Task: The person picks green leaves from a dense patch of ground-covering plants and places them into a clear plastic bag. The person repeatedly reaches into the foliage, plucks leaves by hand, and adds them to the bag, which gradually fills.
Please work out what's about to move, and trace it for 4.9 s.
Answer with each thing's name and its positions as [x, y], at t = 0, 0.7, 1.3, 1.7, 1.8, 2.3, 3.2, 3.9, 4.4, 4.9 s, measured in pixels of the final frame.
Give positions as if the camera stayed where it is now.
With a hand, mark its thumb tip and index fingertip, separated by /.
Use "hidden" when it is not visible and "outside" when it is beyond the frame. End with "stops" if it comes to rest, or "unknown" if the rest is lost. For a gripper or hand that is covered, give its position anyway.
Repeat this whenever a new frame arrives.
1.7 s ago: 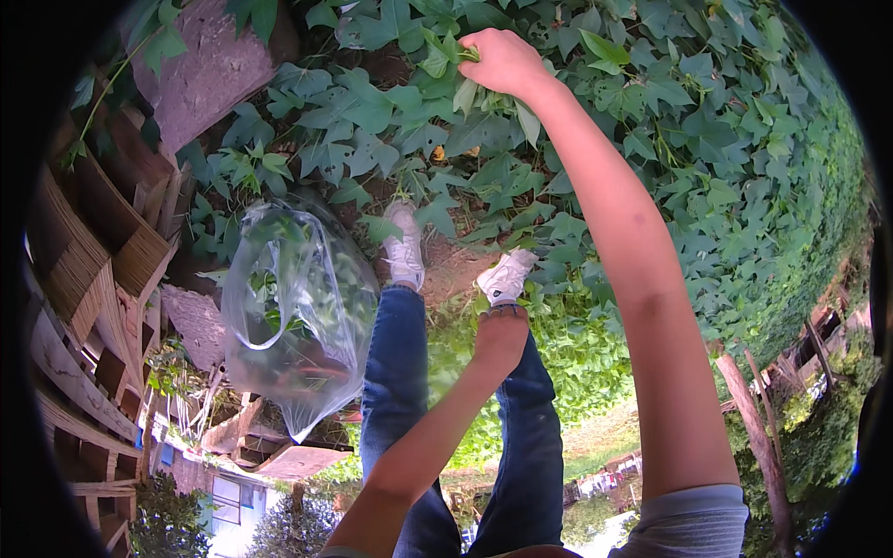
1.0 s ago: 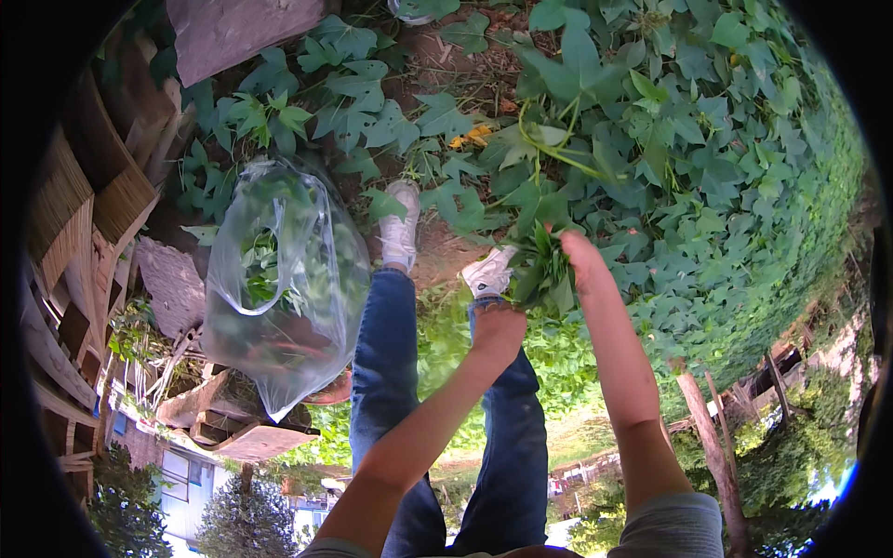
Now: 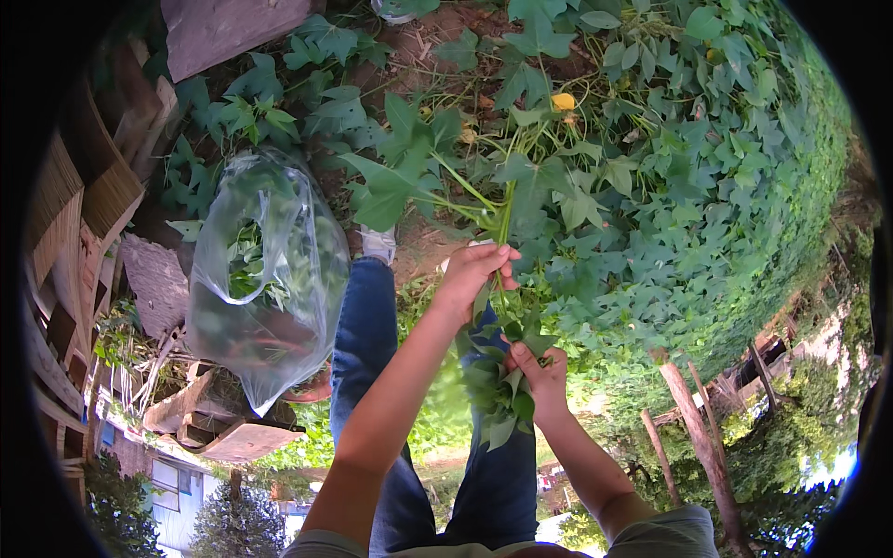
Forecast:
bunch of green leaves: [502, 384] [522, 401] [332, 367] [243, 295] [243, 295] hidden hidden hidden hidden hidden
clear plastic bag: [268, 276] [268, 276] [268, 276] [257, 277] [254, 273] [276, 249] stops
long leafy vine: [481, 195] [437, 129] hidden hidden hidden hidden hidden hidden hidden hidden
small leafy sprig: hidden hidden hidden hidden hidden hidden hidden [407, 112] [369, 209] [370, 273]
left hand: [506, 249]/[514, 257] [474, 268]/[475, 251] [486, 306]/[496, 302] [503, 310]/[499, 305] [512, 320]/[510, 313] [488, 311]/[485, 296] [512, 314]/[506, 302] [500, 321]/[500, 316] [485, 328]/[487, 321] [480, 328]/[484, 321]
right hand: [517, 344]/[504, 340] [523, 355]/[515, 362] [296, 338]/[300, 343] [244, 319]/[232, 264] [252, 309]/[243, 268] [404, 104]/[388, 111] [373, 149]/[385, 118] [398, 74]/[387, 82] [395, 199]/[409, 189] [394, 243]/[378, 240]

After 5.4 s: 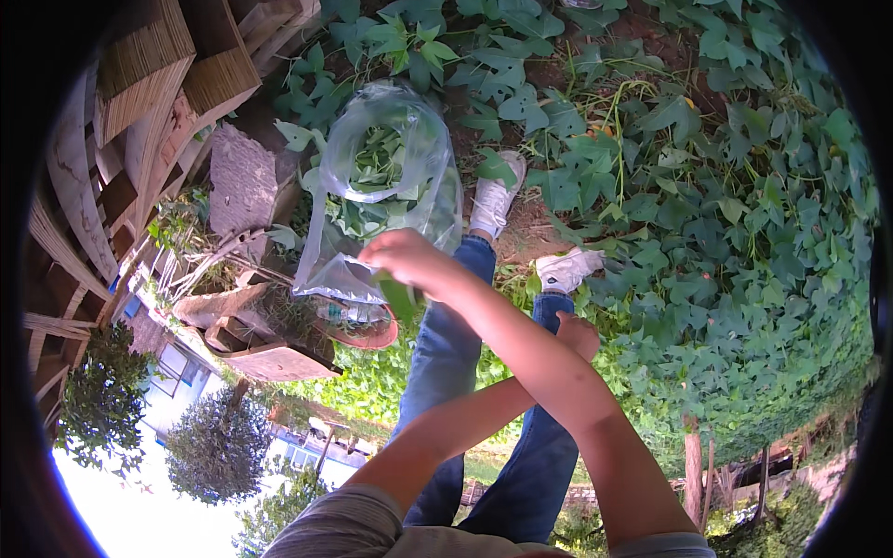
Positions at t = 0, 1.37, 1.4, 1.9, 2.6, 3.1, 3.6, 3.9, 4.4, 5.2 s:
handful of green leaf shoots: hidden hidden hidden hidden hidden [643, 302] [619, 315] [605, 288] [601, 288] [613, 336]
left hand: [581, 341]/[581, 336] [591, 286]/[597, 279] [606, 288]/[610, 281] [656, 267]/[649, 267] [652, 275]/[647, 283] [631, 271]/[623, 269] [641, 277]/[639, 275] [657, 261]/[655, 257] [685, 292]/[688, 286] [640, 258]/[636, 246]
right hand: [369, 259]/[364, 263] [663, 353]/[669, 348] [670, 350]/[674, 345] [643, 287]/[640, 288] [648, 295]/[642, 289] [656, 302]/[651, 295] [636, 306]/[639, 299] [628, 276]/[622, 271] [622, 283]/[618, 280] [630, 329]/[626, 322]

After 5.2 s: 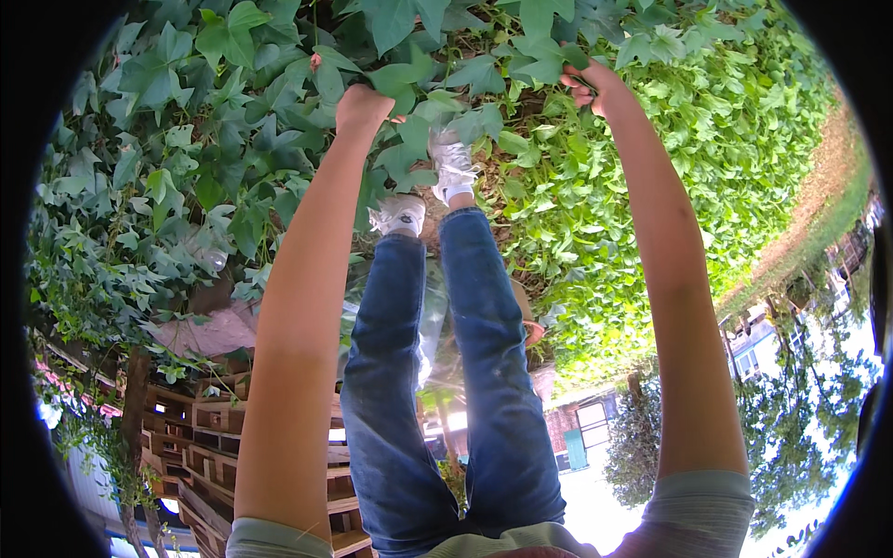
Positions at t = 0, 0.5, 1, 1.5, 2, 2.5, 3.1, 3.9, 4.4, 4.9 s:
handful of green leaf shoots: [580, 86] [567, 109] [537, 117] [436, 109] [436, 95] [470, 122] [303, 39] outside [340, 10] [324, 102]
left hand: [398, 106]/[386, 112] [380, 104]/[382, 108] [380, 105]/[387, 109] [390, 102]/[386, 103] [412, 104]/[418, 105] [439, 177]/[445, 183] [473, 255]/[482, 246] [506, 249]/[507, 234] [484, 250]/[487, 242] [483, 255]/[486, 242]
right hand: [567, 55]/[559, 56] [578, 76]/[574, 79] [531, 103]/[518, 105] [418, 81]/[436, 82] [435, 67]/[440, 76] [465, 79]/[453, 87] [273, 26]/[285, 10] unknown

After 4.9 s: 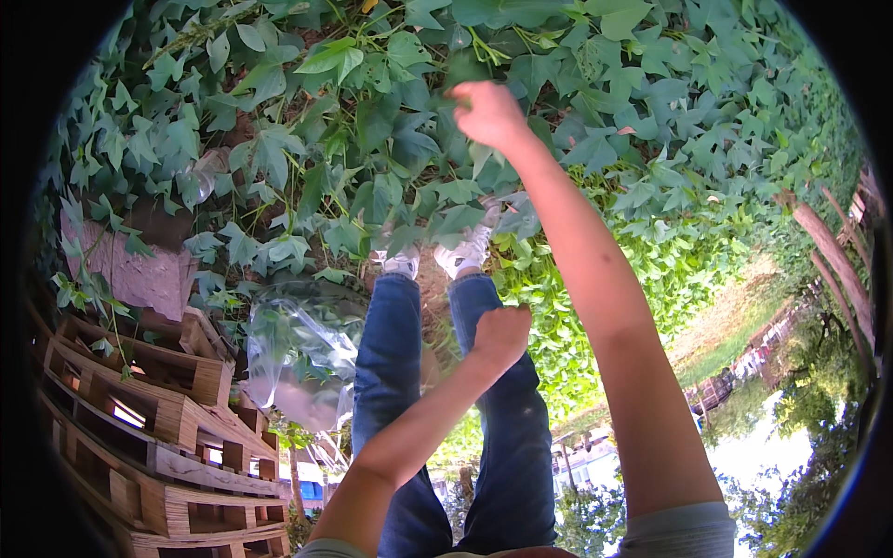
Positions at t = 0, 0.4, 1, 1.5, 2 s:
handful of green leaf shoots: [481, 145] [491, 132] [453, 150] [449, 152] [427, 202]
left hand: [517, 325]/[519, 317] [516, 325]/[519, 315] [518, 323]/[519, 317] [513, 315]/[514, 312] [510, 289]/[507, 272]
right hand: [464, 107]/[453, 92] [479, 97]/[460, 88] [425, 128]/[434, 122] [437, 114]/[447, 109] [427, 167]/[422, 165]

